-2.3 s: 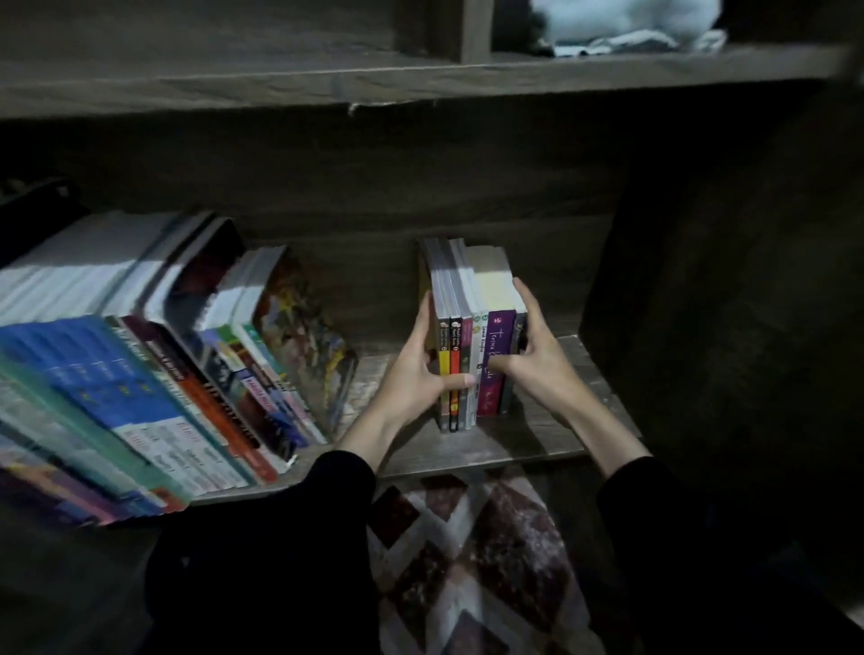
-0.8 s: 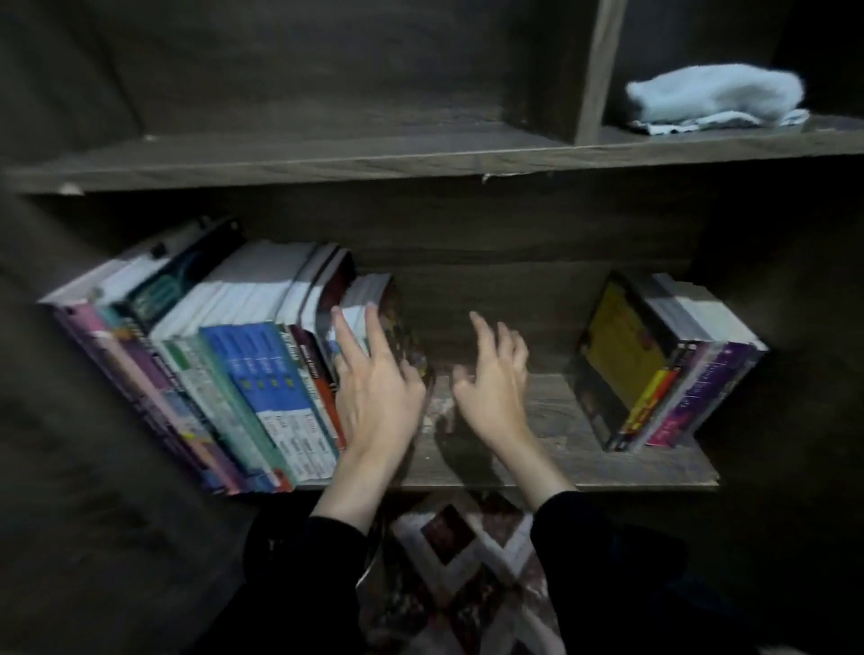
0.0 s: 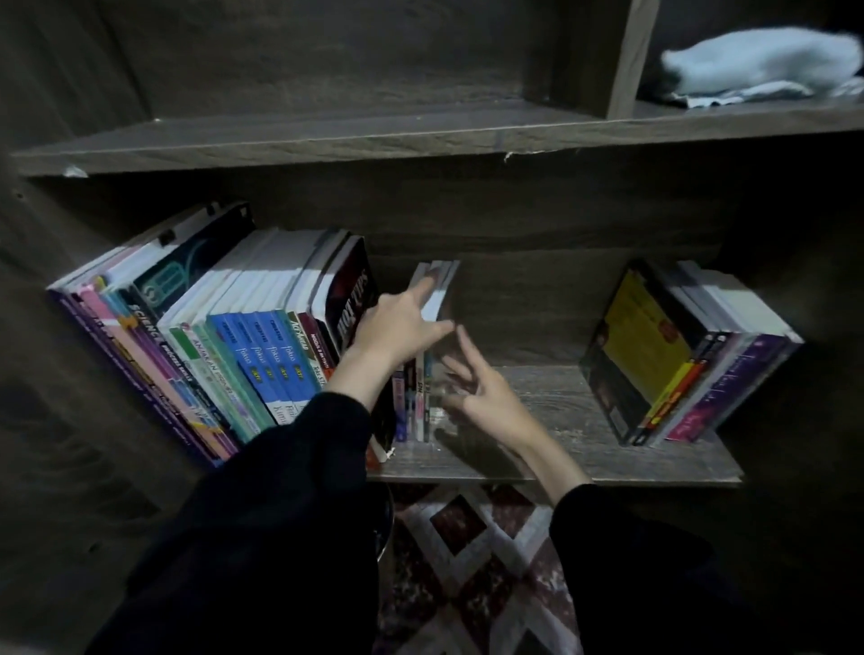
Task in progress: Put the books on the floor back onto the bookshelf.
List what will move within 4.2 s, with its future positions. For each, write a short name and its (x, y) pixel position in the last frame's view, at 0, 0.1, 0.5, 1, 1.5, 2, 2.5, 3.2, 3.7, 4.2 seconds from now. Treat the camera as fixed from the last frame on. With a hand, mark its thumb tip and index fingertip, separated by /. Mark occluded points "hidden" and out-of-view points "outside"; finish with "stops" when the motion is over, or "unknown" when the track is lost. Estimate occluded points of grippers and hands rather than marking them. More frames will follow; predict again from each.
bunch of small comic books: (420, 351) (422, 353) (511, 351) (627, 353) (621, 354) (621, 351) (637, 349) stops
bunch of blue Fokus textbooks and Hot Tips book: (300, 331) (300, 331) (300, 331) (300, 331) (300, 331) (300, 331) (300, 331) (338, 342) (360, 334) (483, 329)
left hand: (454, 317)/(430, 268) (444, 320)/(441, 271) (544, 308)/(536, 289) (740, 349)/(680, 285) (695, 362)/(674, 279) (684, 368)/(645, 268) (429, 323)/(415, 279) (267, 357)/(261, 284) (354, 406)/(311, 341) (485, 401)/(451, 306)
right hand: (444, 399)/(449, 320) (498, 385)/(479, 328) (679, 346)/(701, 306) (716, 362)/(742, 298) (701, 382)/(739, 295) (710, 359)/(749, 287) (536, 351)/(538, 285) (321, 373)/(313, 275) (291, 347)/(310, 277) (456, 319)/(491, 280)

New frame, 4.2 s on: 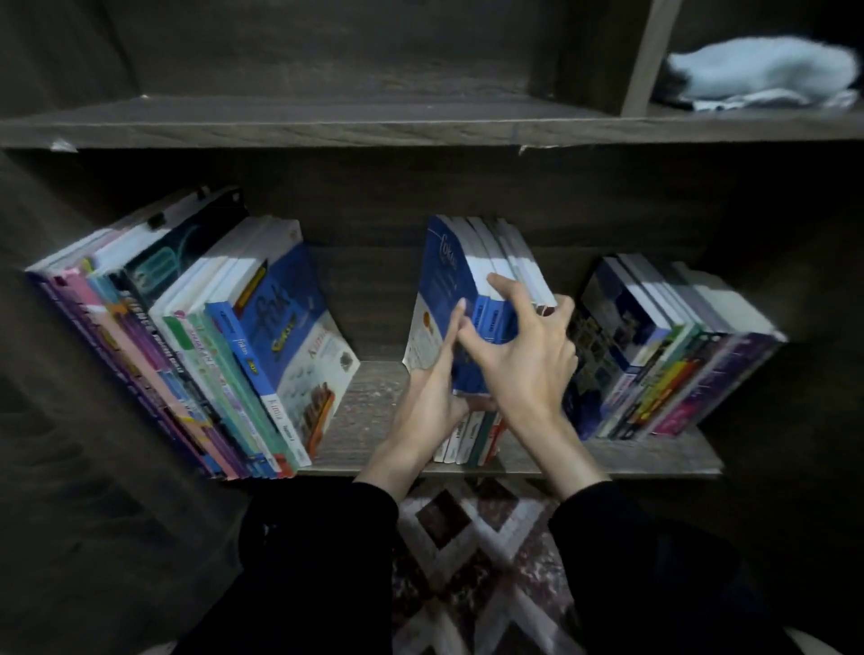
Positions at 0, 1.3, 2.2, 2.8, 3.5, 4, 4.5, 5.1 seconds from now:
bunch of blue Fokus textbooks and Hot Tips book: (479, 324) (630, 335) stops
bunch of white and green workbooks: (263, 344) (263, 344) (251, 340) (292, 333) (484, 327) (521, 335) (525, 344) (578, 259)
bunch of workbooks with black Science cover: (155, 324) (155, 324) (155, 324) (155, 324) (155, 324) (155, 324) (155, 324) (174, 323)
left hand: (484, 395)/(452, 300) (391, 337)/(392, 303) (219, 356)/(179, 286) (309, 389)/(253, 330) (525, 404)/(472, 323) (556, 427)/(509, 329) (461, 388)/(451, 331) (112, 338)/(39, 254)
right hand: (460, 312)/(494, 274) (475, 339)/(477, 293) (250, 333)/(230, 256) (244, 323)/(263, 260) (485, 316)/(510, 261) (532, 338)/(569, 277) (525, 338)/(566, 287) (148, 349)/(124, 246)

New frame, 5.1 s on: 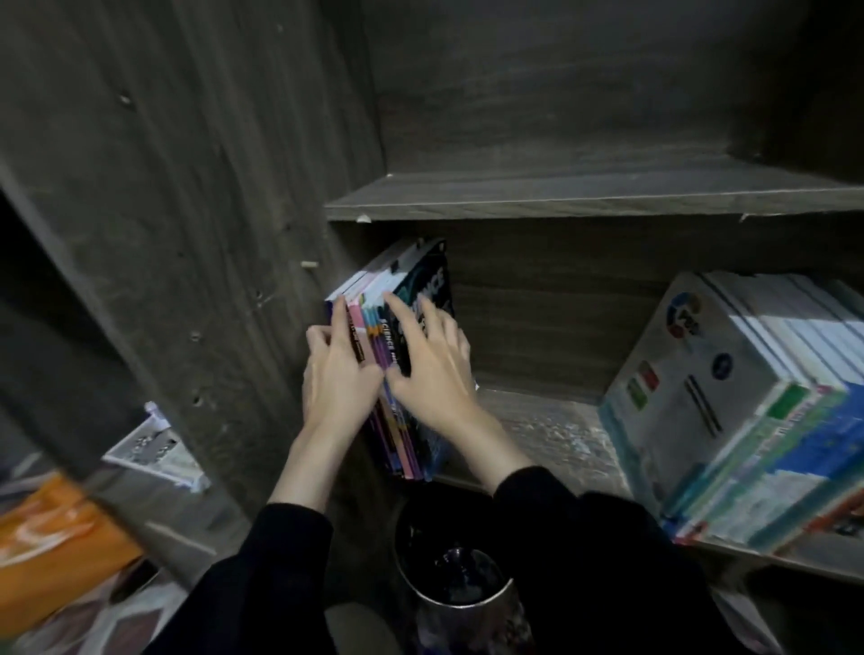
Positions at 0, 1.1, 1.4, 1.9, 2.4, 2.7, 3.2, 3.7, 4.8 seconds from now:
bunch of workbooks with black Science cover: (405, 344) (508, 354) (618, 368) (676, 372) (666, 384) stops
pink Science workbook and navy book bunch: (344, 304) (344, 304) (344, 304) (344, 304) (344, 304) (398, 351) (417, 363) (593, 379) (637, 376)
left hand: (369, 352)/(337, 290) (515, 433)/(482, 353) (639, 455)/(591, 364) (707, 464)/(659, 370) (455, 374)/(433, 320) (371, 339)/(330, 276) (400, 313)/(409, 279) (605, 329)/(604, 286) (650, 447)/(621, 363)
right hand: (392, 363)/(389, 287) (487, 341)/(504, 279) (611, 355)/(630, 288) (709, 362)/(744, 299) (714, 366)/(744, 319) (712, 364)/(742, 318) (714, 366)/(742, 321) (708, 370)/(735, 323) (690, 427)/(746, 345)

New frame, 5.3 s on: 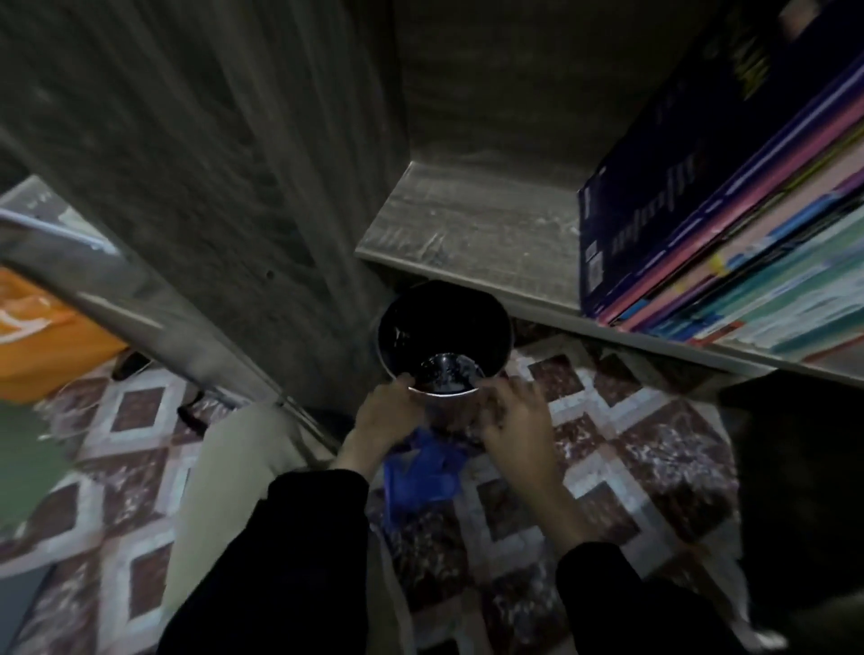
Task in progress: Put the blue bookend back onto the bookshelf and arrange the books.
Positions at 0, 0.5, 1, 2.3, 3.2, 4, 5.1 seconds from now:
bunch of workbooks with black Science cover: (756, 250) (756, 250) (756, 250) (756, 250) (756, 250) (823, 148) (808, 127)
pink Science workbook and navy book bunch: (702, 176) (702, 176) (702, 176) (702, 176) (702, 176) (720, 143) (580, 118)
blue bookend: (425, 473) (431, 468) (487, 526) (431, 143) (412, 151) (452, 90) (452, 90)
left hand: (422, 407)/(418, 397) (411, 464)/(401, 460) (474, 459)/(466, 468) (421, 190)/(422, 169) (389, 178)/(382, 173) outside (663, 51)/outside
right hand: (492, 410)/(480, 387) (429, 512)/(437, 488) (516, 514)/(521, 524) (453, 189)/(459, 150) (492, 272)/(500, 237) outside (550, 274)/(644, 173)

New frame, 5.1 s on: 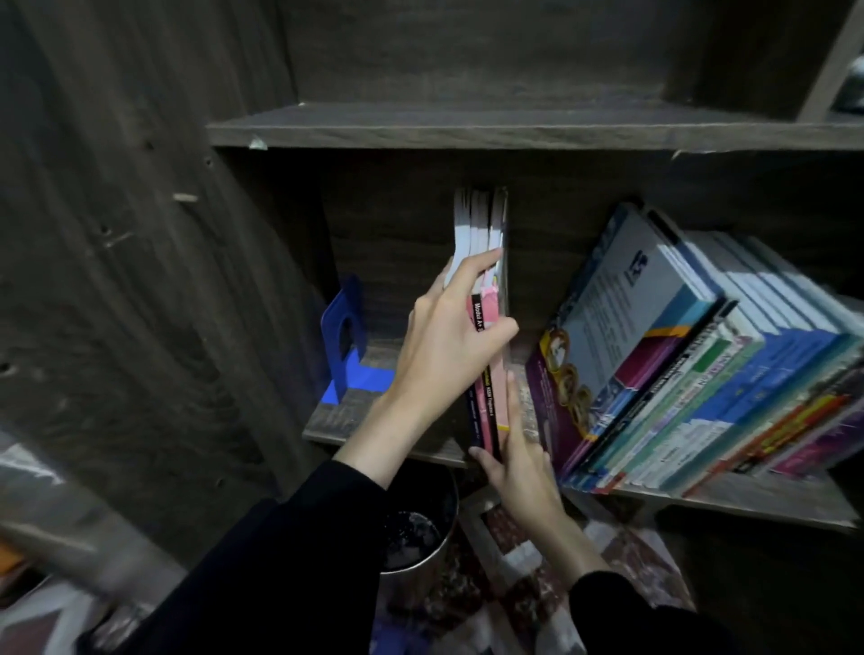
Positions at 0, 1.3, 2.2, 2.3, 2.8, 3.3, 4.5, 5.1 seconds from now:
bunch of workbooks with black Science cover: (628, 344) (628, 344) (628, 344) (628, 344) (628, 344) (598, 343) (346, 317) (355, 315)
pink Science workbook and navy book bunch: (475, 324) (303, 290) (313, 292) (310, 291) (305, 299) (308, 298) (278, 277) (270, 279)
left hand: (504, 323)/(503, 252) (292, 291)/(233, 245) (308, 305)/(289, 244) (306, 306)/(287, 246) (305, 309)/(282, 248) (303, 311)/(286, 249) (284, 286)/(268, 239) (323, 307)/(262, 242)
right hand: (473, 447)/(520, 375) (317, 417)/(351, 341) (334, 369)/(359, 285) (368, 357)/(396, 283) (651, 309)/(757, 237) (620, 321)/(682, 249) (312, 386)/(343, 281) (349, 440)/(367, 353)

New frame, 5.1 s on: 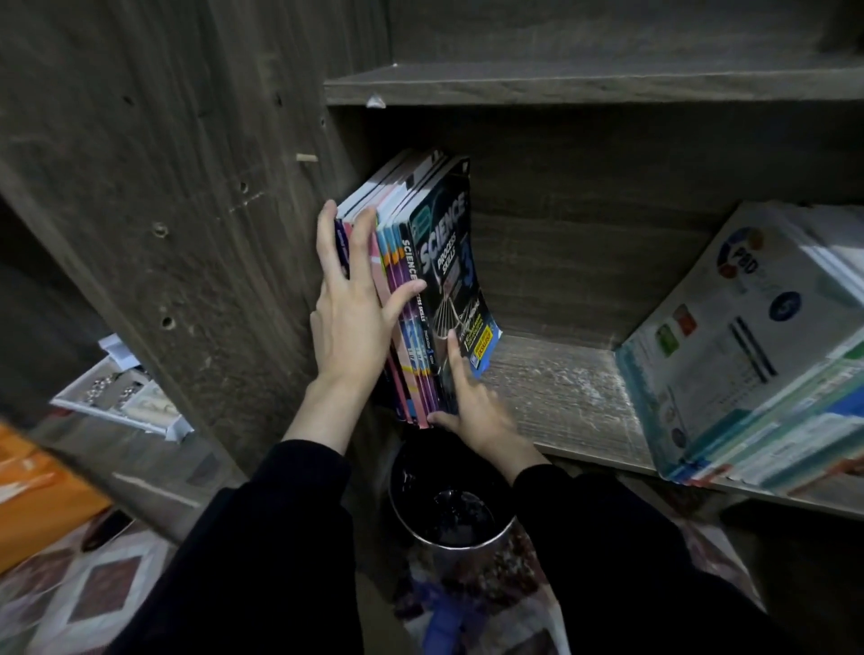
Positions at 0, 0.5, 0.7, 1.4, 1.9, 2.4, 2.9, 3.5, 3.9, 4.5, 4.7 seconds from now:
bunch of white and green workbooks: (743, 344) (743, 344) (743, 344) (743, 344) (735, 348) (649, 316) (469, 303) (467, 311) (469, 308) (485, 306) (477, 292)
bunch of workbooks with black Science cover: (439, 290) (443, 293) (441, 292) (448, 294) (451, 295) (450, 290) (414, 260) (412, 255) (414, 263) (434, 224) (434, 266)
pink Science workbook and navy book bunch: (360, 250) (363, 250) (364, 246) (374, 247) (372, 248) (370, 241) (356, 238) (356, 240) (357, 243) (376, 221) (394, 291)
left hand: (428, 278)/(370, 209) (420, 279)/(368, 212) (420, 280)/(364, 216) (421, 279)/(364, 223) (422, 279)/(369, 221) (421, 281)/(366, 221) (416, 278)/(365, 222) (453, 263)/(372, 206) (456, 270)/(360, 213) (469, 271)/(399, 194) (611, 292)/(576, 212)
right hand: (428, 417)/(454, 330) (470, 390)/(493, 347) (616, 355)/(606, 337) (830, 331)/outside (784, 333)/outside (621, 320)/(658, 255) (440, 301)/(442, 240) (444, 437)/(468, 346) (446, 425)/(471, 344) (506, 376)/(528, 333) (744, 374)/(719, 338)

